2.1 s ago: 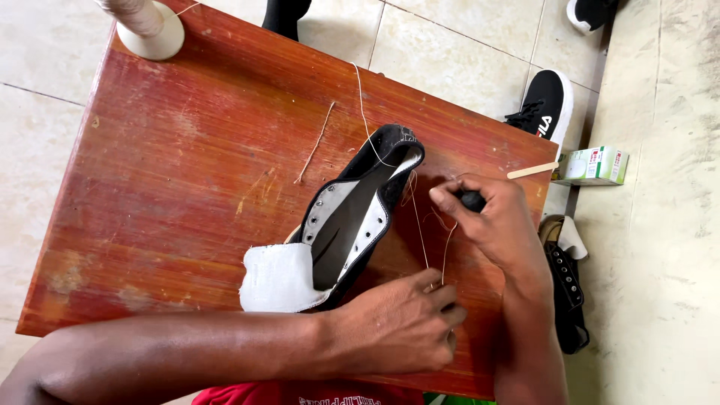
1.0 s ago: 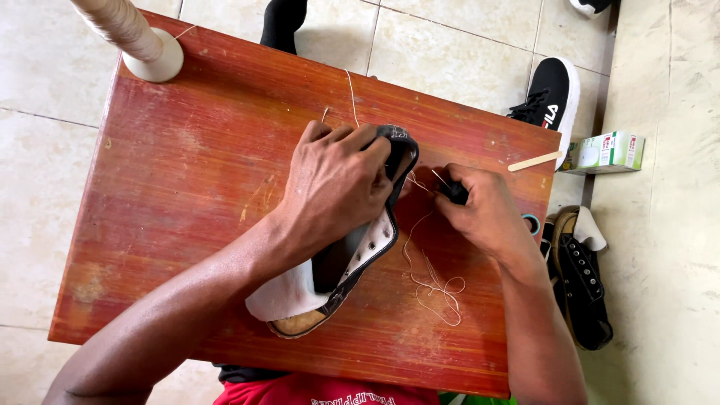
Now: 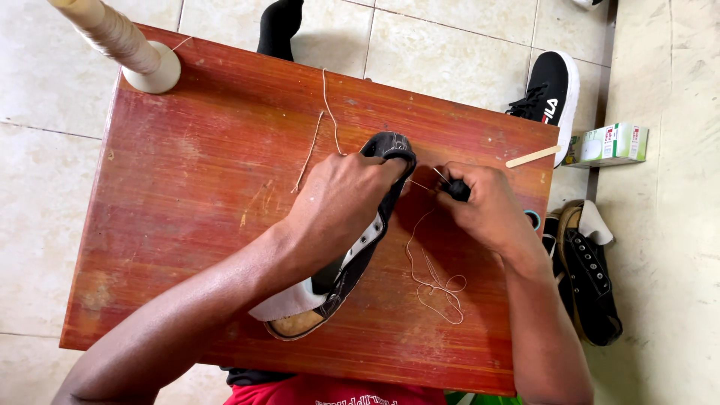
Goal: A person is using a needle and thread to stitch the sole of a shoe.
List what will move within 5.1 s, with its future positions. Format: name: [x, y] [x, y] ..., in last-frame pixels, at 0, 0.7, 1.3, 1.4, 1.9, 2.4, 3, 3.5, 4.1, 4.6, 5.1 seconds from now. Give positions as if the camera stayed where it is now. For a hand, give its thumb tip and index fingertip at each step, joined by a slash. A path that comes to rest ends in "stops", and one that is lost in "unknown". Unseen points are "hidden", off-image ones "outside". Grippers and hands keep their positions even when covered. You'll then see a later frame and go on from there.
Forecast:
black canvas sneaker with white lining: [351, 242] [350, 241] [350, 239] [350, 239] [346, 240] [345, 240] [349, 239] [357, 242] [354, 244] [336, 246] [331, 276]
black-handled stitching awl: [454, 188] [452, 193] [446, 191] [445, 191] [451, 187] [448, 187] [434, 181] [437, 177] [432, 185] [407, 208] [408, 207]
left hand: [369, 191]/[393, 180] [377, 181]/[381, 179] [378, 182]/[383, 184] [379, 182]/[384, 185] [374, 193]/[386, 180] [372, 193]/[387, 176] [383, 189]/[393, 179] [392, 191]/[393, 184] [350, 183]/[351, 185] [309, 226]/[317, 213] [344, 219]/[342, 217]
right hand: [435, 199]/[443, 204] [425, 200]/[449, 206] [418, 195]/[440, 201] [418, 196]/[438, 200] [432, 186]/[437, 184] [430, 185]/[433, 184] [430, 183]/[446, 193] [421, 184]/[429, 165] [416, 190]/[425, 178] [395, 209]/[404, 197] [395, 211]/[397, 189]

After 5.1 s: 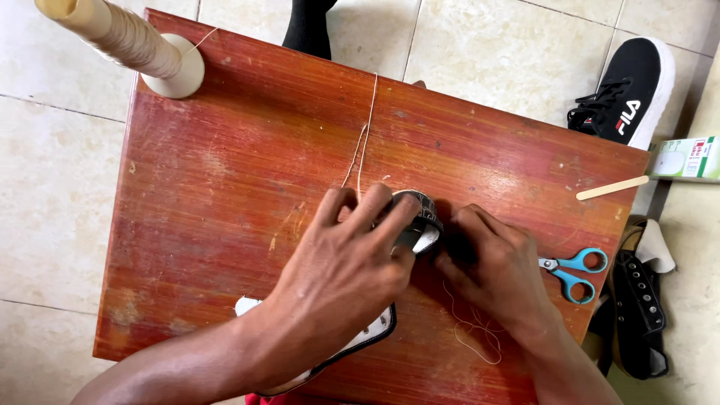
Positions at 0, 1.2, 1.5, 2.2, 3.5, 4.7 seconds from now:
black canvas sneaker with white lining: [366, 321] [363, 304] [367, 306] [369, 301] stops
black-handled stitching awl: [457, 245] [457, 245] [456, 245] [466, 236] [471, 235] [505, 241]
left hand: [386, 264]/[384, 263] [376, 251]/[394, 252] [383, 248]/[402, 240] [397, 247]/[409, 230] [410, 246]/[406, 239] [391, 240]/[405, 234]
right hand: [441, 247]/[447, 224] [441, 239]/[455, 236] [439, 234]/[451, 234] [451, 231]/[451, 225] [455, 232]/[452, 226] [465, 244]/[470, 227]

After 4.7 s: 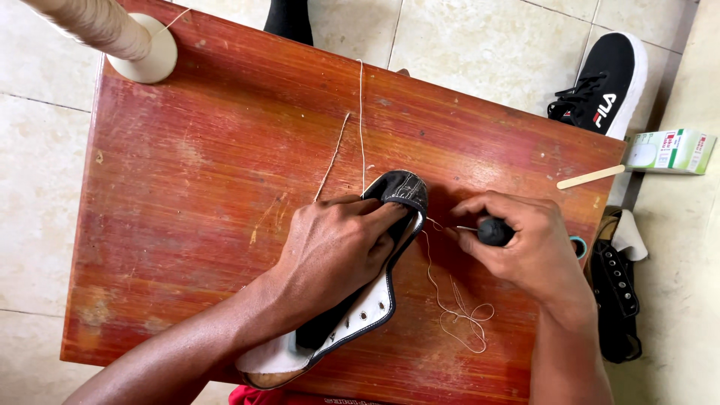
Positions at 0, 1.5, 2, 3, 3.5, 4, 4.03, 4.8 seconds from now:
black-handled stitching awl: [491, 231] [483, 223] [485, 217] [507, 232] [502, 223] [478, 225] [476, 228] [513, 235]
beige stitching thread: [461, 315] [459, 316] [458, 316] [458, 317] [458, 316] [460, 314] [460, 314] [460, 295]
left hand: [378, 231]/[392, 225] [390, 232]/[383, 227] stops
right hand: [451, 234]/[456, 217] [456, 224]/[452, 220] [458, 224]/[459, 214] [471, 243]/[450, 213] [468, 228]/[467, 219] [466, 224]/[459, 220] [467, 227]/[459, 218] [467, 243]/[473, 240]

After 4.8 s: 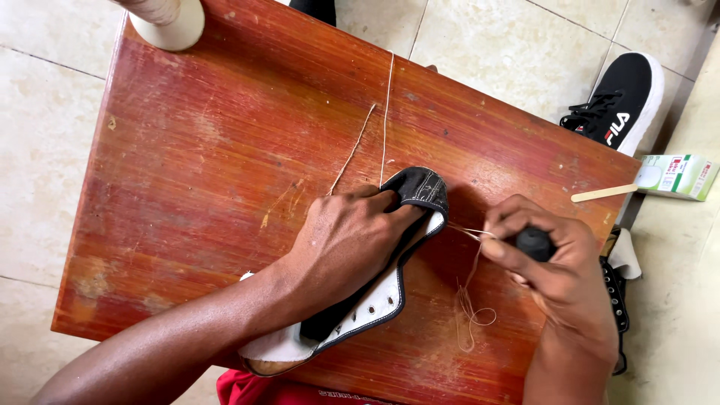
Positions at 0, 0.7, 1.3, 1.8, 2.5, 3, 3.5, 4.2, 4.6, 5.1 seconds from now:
black canvas sneaker with white lining: [364, 290] [365, 289] [368, 287] [369, 287] [367, 288] [370, 288] [367, 289] [361, 279] [379, 296] [379, 282]
black-handled stitching awl: [534, 243] [658, 249] [536, 215] [514, 211] [509, 223] [529, 231] [514, 222] stops
beige stitching thread: [467, 298] [535, 197] [531, 159] [528, 160] [532, 162] [526, 164] [497, 178] [497, 178] [497, 176] [504, 178]
left hand: [407, 230]/[396, 225] [410, 228]/[394, 225] [414, 224]/[397, 226] [414, 225]/[400, 225] [411, 225]/[400, 225] [415, 218]/[399, 221] [404, 229]/[384, 239] [349, 168]/[346, 121] [388, 247]/[429, 223] [404, 232]/[415, 222]
right hand: [486, 247]/[493, 244] [659, 219]/[713, 174] [495, 197]/[504, 194] [486, 200]/[503, 201] [470, 211]/[473, 192] [479, 227]/[495, 237] [478, 213]/[490, 232] [475, 213]/[487, 233] [472, 211]/[483, 233] [476, 217]/[479, 227]

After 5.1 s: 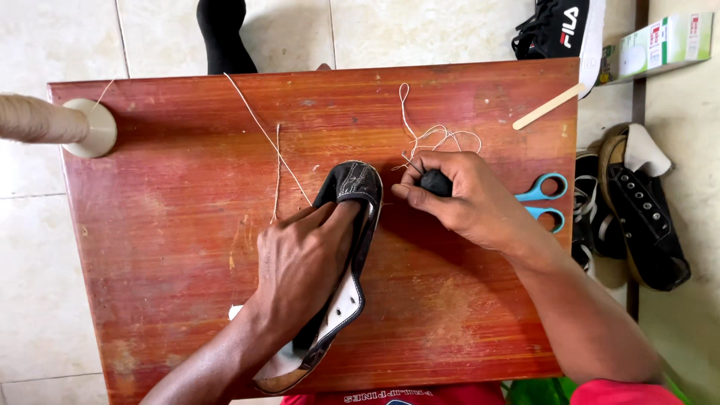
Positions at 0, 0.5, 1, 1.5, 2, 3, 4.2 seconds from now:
black canvas sneaker with white lining: [338, 281] [335, 278] [332, 278] [333, 276] [333, 275] [330, 280] [321, 295]
black-handled stitching awl: [433, 181] [430, 185] [446, 176] [432, 192] [429, 192] [406, 189] [406, 188]
left hand: [346, 226]/[355, 214] [341, 221]/[355, 220] [337, 219]/[352, 212] [340, 218]/[351, 210] [341, 220]/[352, 208] [358, 212]/[350, 226] [337, 250]/[315, 230]
right hand: [397, 189]/[406, 196] [394, 197]/[409, 206] [411, 169]/[418, 179] [408, 206]/[402, 193] [404, 202]/[400, 191] [399, 197]/[399, 185] [388, 201]/[393, 186]

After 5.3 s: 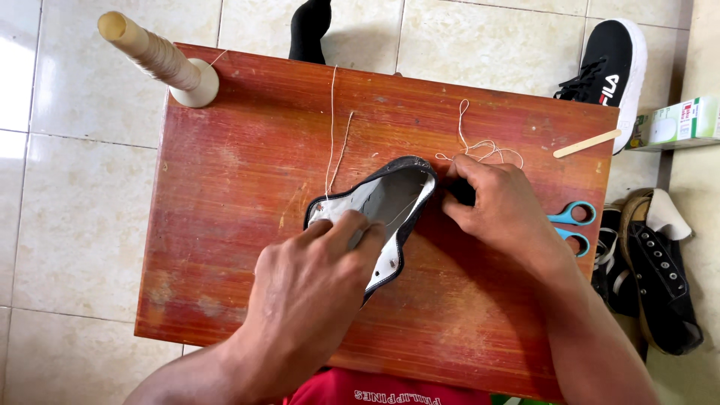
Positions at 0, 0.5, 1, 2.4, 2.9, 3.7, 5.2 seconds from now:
black canvas sneaker with white lining: [371, 231] [369, 247] [369, 253] [365, 255] stops
left hand: [347, 258]/[369, 243] [348, 246]/[372, 238] [344, 227]/[353, 216] [381, 212]/[386, 197] [367, 219]/[381, 216] [376, 214]/[378, 222] [398, 203]/[404, 198]
right hand: [451, 199]/[449, 193] [438, 199]/[446, 187] stops

